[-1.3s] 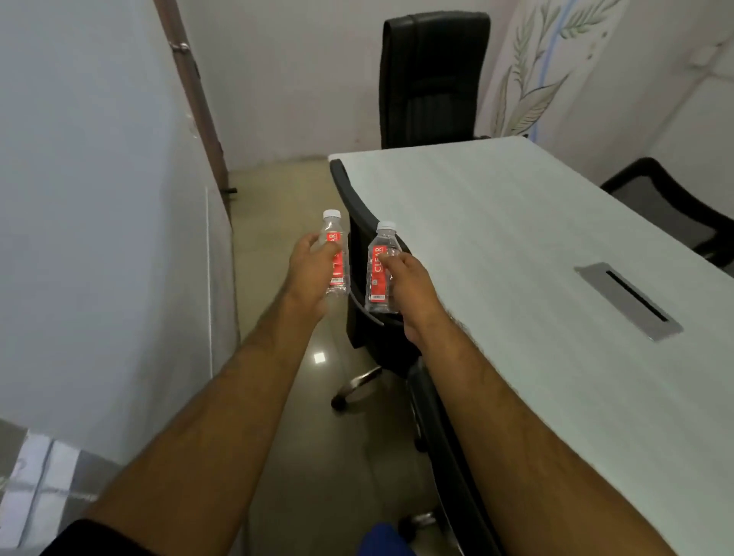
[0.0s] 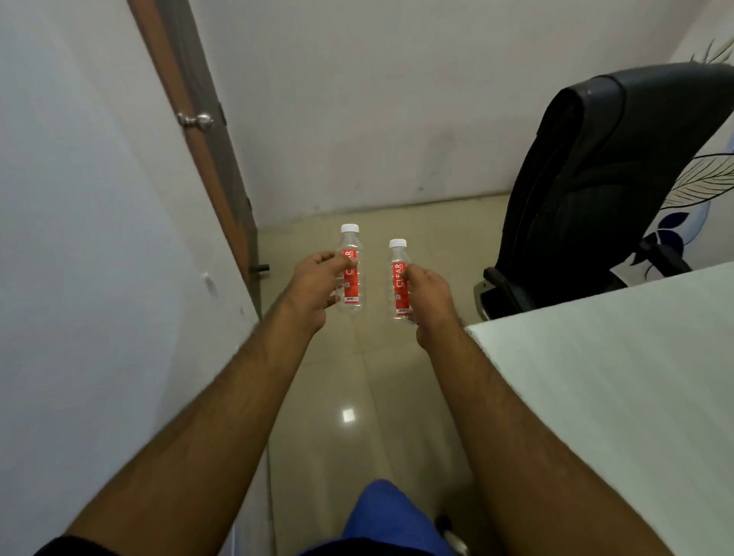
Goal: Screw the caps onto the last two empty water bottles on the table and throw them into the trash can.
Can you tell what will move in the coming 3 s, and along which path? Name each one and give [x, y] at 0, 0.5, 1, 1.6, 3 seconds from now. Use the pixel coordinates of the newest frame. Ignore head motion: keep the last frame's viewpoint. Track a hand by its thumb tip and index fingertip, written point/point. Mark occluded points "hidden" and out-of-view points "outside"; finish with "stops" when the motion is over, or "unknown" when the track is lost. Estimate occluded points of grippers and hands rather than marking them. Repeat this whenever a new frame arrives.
clear water bottle with red label and white cap: [351, 268] [386, 137] [446, 95] [514, 88] [548, 171]
clear water bottle with red label and white cap: [400, 281] [414, 148] [463, 107] [525, 96] [551, 173]
left hand: [355, 251]/[351, 248] [390, 134]/[388, 134] [451, 89]/[447, 93] [522, 80]/[518, 84] [552, 168]/[544, 172]
right hand: [407, 261]/[400, 264] [418, 145]/[415, 144] [467, 100]/[469, 104] [530, 91]/[530, 95] [557, 171]/[552, 176]

